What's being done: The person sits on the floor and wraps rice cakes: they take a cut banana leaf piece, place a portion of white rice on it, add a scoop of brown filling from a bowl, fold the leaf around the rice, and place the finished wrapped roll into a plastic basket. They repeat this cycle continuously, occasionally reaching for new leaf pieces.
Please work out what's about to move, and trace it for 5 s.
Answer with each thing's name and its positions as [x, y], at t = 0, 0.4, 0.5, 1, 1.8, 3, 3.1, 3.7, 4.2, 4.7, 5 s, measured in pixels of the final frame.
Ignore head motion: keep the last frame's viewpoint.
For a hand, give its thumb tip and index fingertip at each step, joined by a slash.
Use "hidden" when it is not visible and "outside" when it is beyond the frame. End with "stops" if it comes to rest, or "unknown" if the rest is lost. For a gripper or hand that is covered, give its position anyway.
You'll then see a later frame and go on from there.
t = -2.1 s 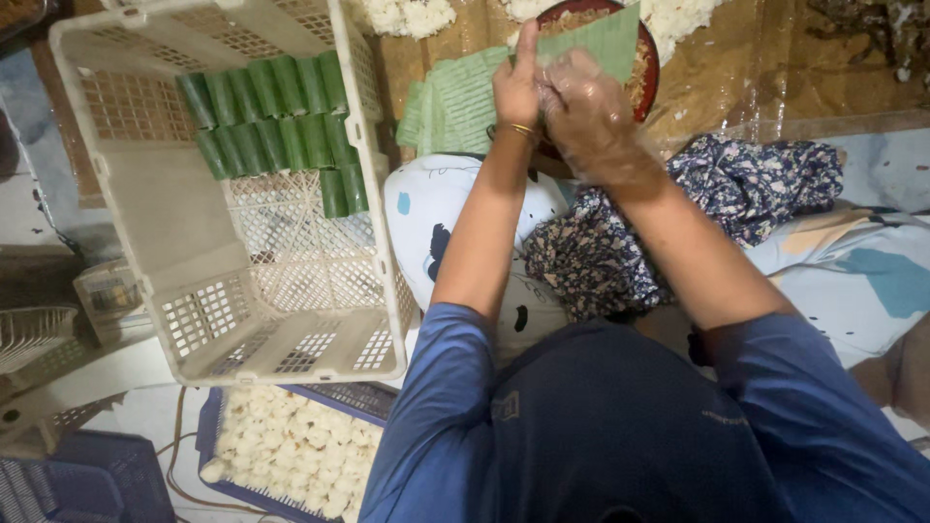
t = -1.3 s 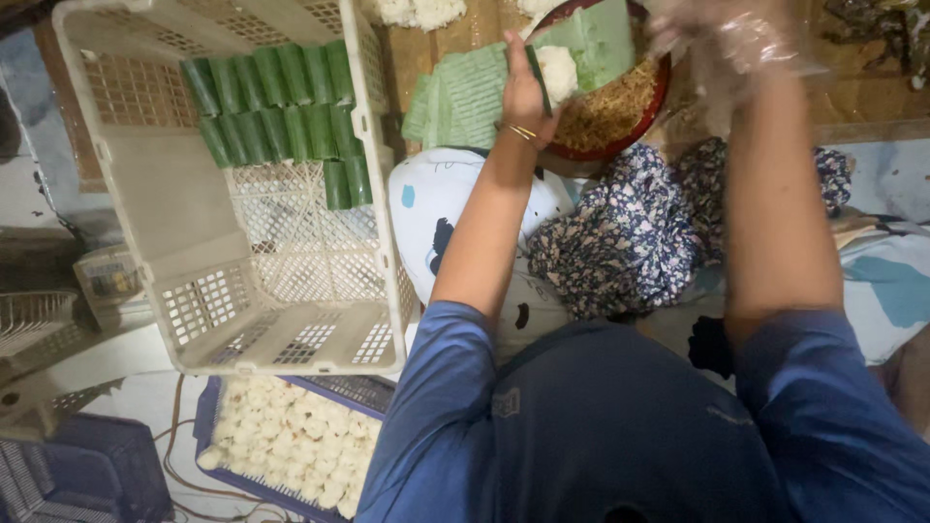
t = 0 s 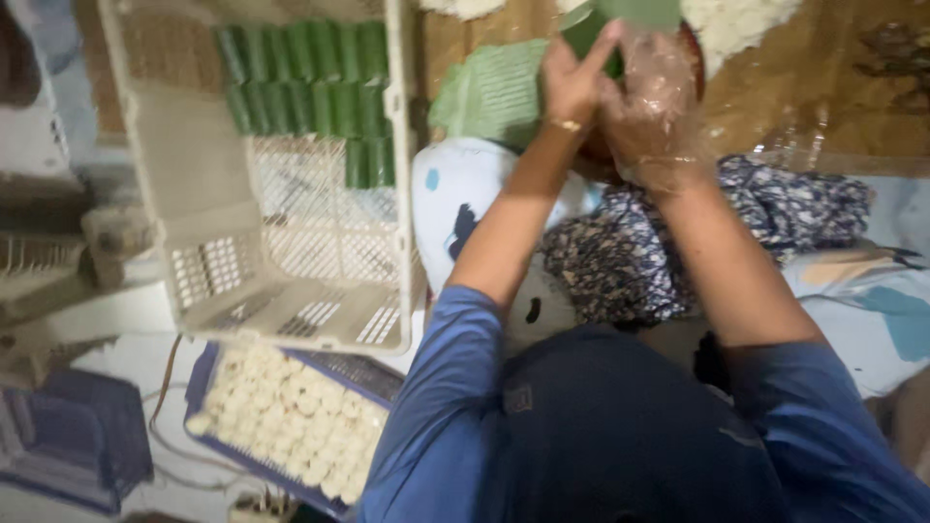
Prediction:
banana leaf piece (wrap): [610, 29] [400, 89] [373, 97] [338, 155] [332, 161] stops
banana leaf piece (wrap): hidden hidden hidden hidden [521, 96] [555, 33] [579, 50] [599, 50] [596, 41] [607, 33] [624, 29]
portion of white rice: hidden hidden hidden hidden hidden [764, 12] [738, 19] [570, 66] [575, 48] [587, 52] [597, 57]
right hand: [611, 70]/[622, 31] [678, 69]/[681, 23] unknown

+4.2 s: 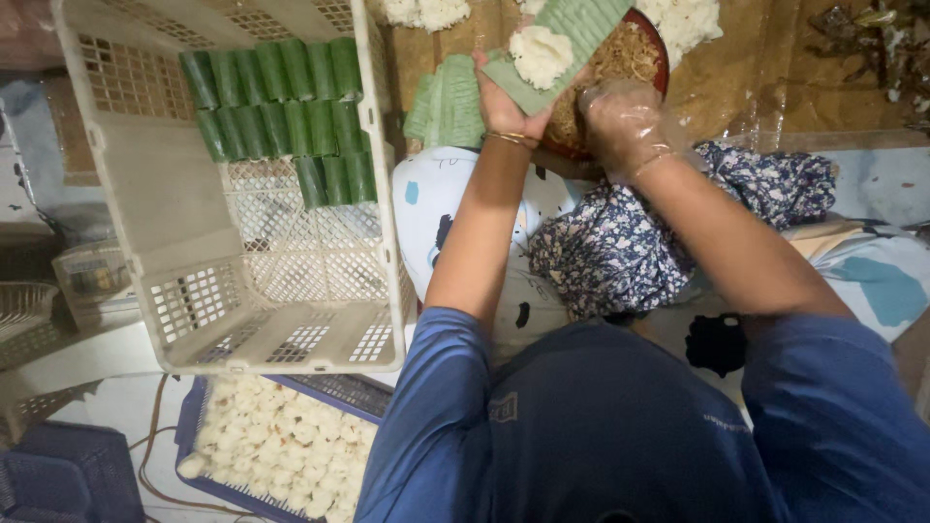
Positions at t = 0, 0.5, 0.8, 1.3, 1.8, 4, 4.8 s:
banana leaf piece (wrap): [559, 46] [569, 38] [585, 33] [597, 29] [599, 41] [291, 179] [289, 179]
portion of white rice: [541, 55] [553, 58] [563, 61] [567, 77] [555, 78] hidden hidden
left hand: [471, 44]/[525, 10] [495, 46]/[538, 23] [512, 47]/[561, 26] [532, 39]/[558, 7] [531, 35]/[556, 30] [281, 170]/[261, 163] [397, 60]/[357, 28]
right hand: [600, 124]/[600, 109] [596, 67]/[595, 66] [582, 73]/[571, 50] [578, 75]/[561, 44] [561, 88]/[550, 52] unknown

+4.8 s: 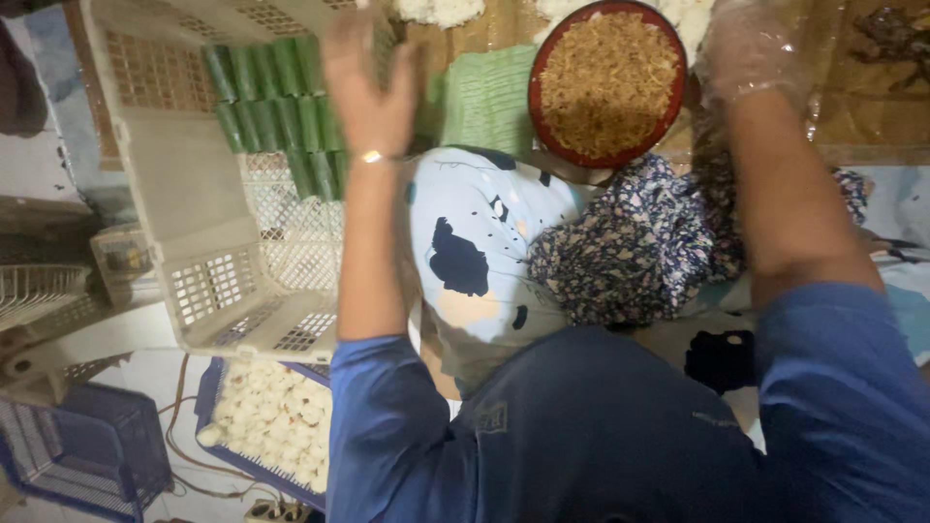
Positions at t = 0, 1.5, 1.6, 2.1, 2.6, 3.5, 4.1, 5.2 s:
banana leaf piece (wrap): [488, 99] [564, 51] [576, 41] [590, 54] [559, 39] [597, 37] [612, 35] [615, 39]
portion of white rice: hidden [584, 56] [551, 71] [552, 79] [541, 50] [560, 67] [571, 87] hidden
left hand: [408, 56]/[369, 24] [526, 62]/[551, 24] [490, 50]/[543, 18] [508, 40]/[570, 14] [464, 47]/[516, 15] [517, 55]/[561, 23] [546, 36]/[594, 22] [555, 37]/[557, 4]
right hand: [723, 56]/[731, 24] [610, 64]/[599, 49] [568, 81]/[562, 56] [564, 85]/[556, 52] [578, 109]/[587, 88] [581, 71]/[576, 61] [576, 86]/[559, 72] [570, 75]/[567, 65]

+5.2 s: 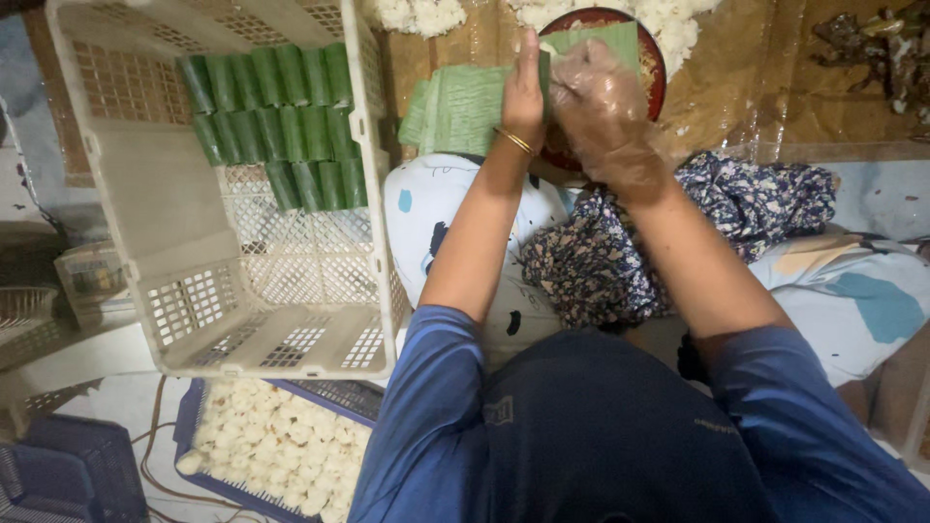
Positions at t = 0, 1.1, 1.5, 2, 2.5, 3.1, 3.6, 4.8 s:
banana leaf piece (wrap): [593, 46] [577, 38] [558, 28] [558, 44] [280, 148] [266, 174] [261, 187] [261, 187]
banana leaf piece (wrap): hidden hidden hidden hidden hidden [475, 113] [475, 113] [520, 41]
left hand: [535, 46]/[535, 14] [547, 61]/[533, 29] [556, 59]/[545, 37] [569, 47]/[567, 34] [237, 140]/[238, 133] [291, 168]/[247, 173] [480, 66]/[472, 43] [490, 52]/[490, 39]
right hand: [553, 81]/[551, 71] [548, 107]/[552, 56] [568, 75]/[571, 41] [567, 83]/[571, 47] [616, 72]/[613, 46] [746, 22]/[753, 2] [691, 25]/[701, 10] [711, 17]/[729, 18]

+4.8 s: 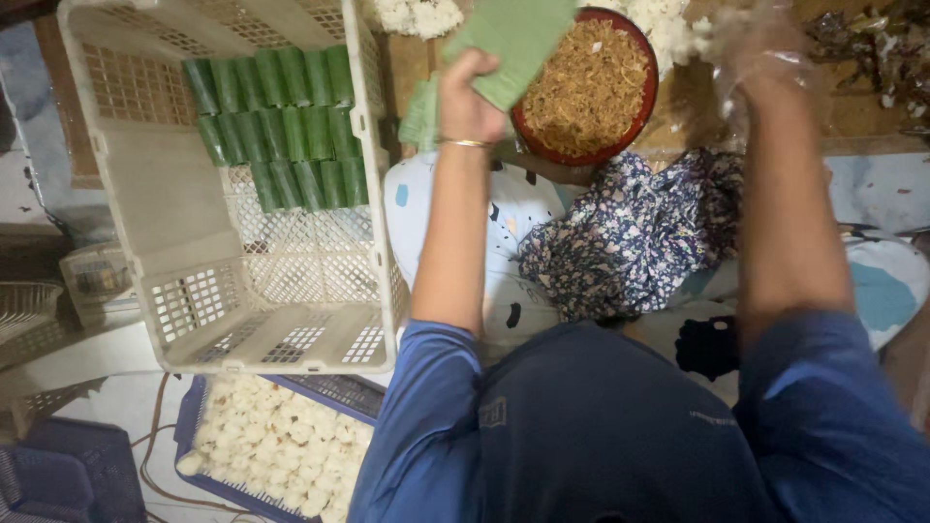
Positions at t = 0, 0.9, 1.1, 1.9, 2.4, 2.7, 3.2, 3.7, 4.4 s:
banana leaf piece (wrap): [516, 44] [540, 66] [550, 55] [561, 45] [552, 55] [583, 41] [590, 33] [548, 42] [590, 75]
portion of white rice: hidden [535, 75] [524, 69] [550, 63] [557, 70] [556, 83] [548, 79] [545, 83] [542, 88]
left hand: [487, 55]/[487, 42] [472, 46]/[526, 25] [461, 56]/[506, 28] [508, 59]/[532, 24] [499, 61]/[537, 29] [514, 48]/[557, 48] [541, 55]/[542, 26] [548, 58]/[544, 38] [484, 52]/[535, 62]
right hand: [701, 19]/[719, 21] [566, 81]/[582, 74] [566, 123]/[578, 115] [572, 72]/[576, 64] [584, 48]/[566, 32] [568, 73]/[555, 60] [549, 76]/[547, 67] [569, 47]/[568, 28] [692, 45]/[700, 38]

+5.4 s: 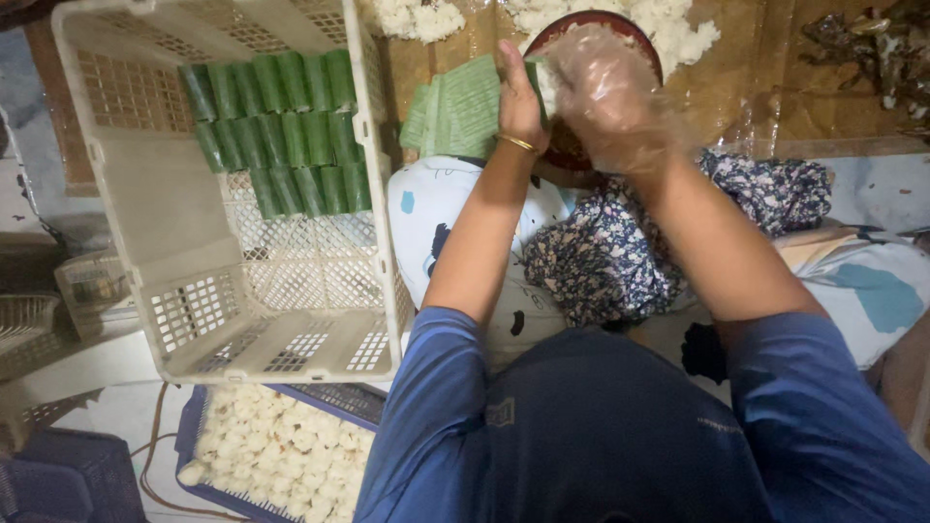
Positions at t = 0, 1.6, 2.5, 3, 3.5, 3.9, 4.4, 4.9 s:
banana leaf piece (wrap): [541, 87] hidden [240, 183] [244, 194] stops
banana leaf piece (wrap): hidden hidden [476, 110] [476, 110] [476, 110] [449, 46] [550, 63] [556, 65]
right hand: [565, 75]/[557, 65] [603, 63]/[617, 7] [660, 108]/[679, 50] [661, 85]/[675, 66] [724, 51]/[723, 19] [697, 62]/[691, 47] [684, 64]/[677, 29] [635, 33]/[640, 23]

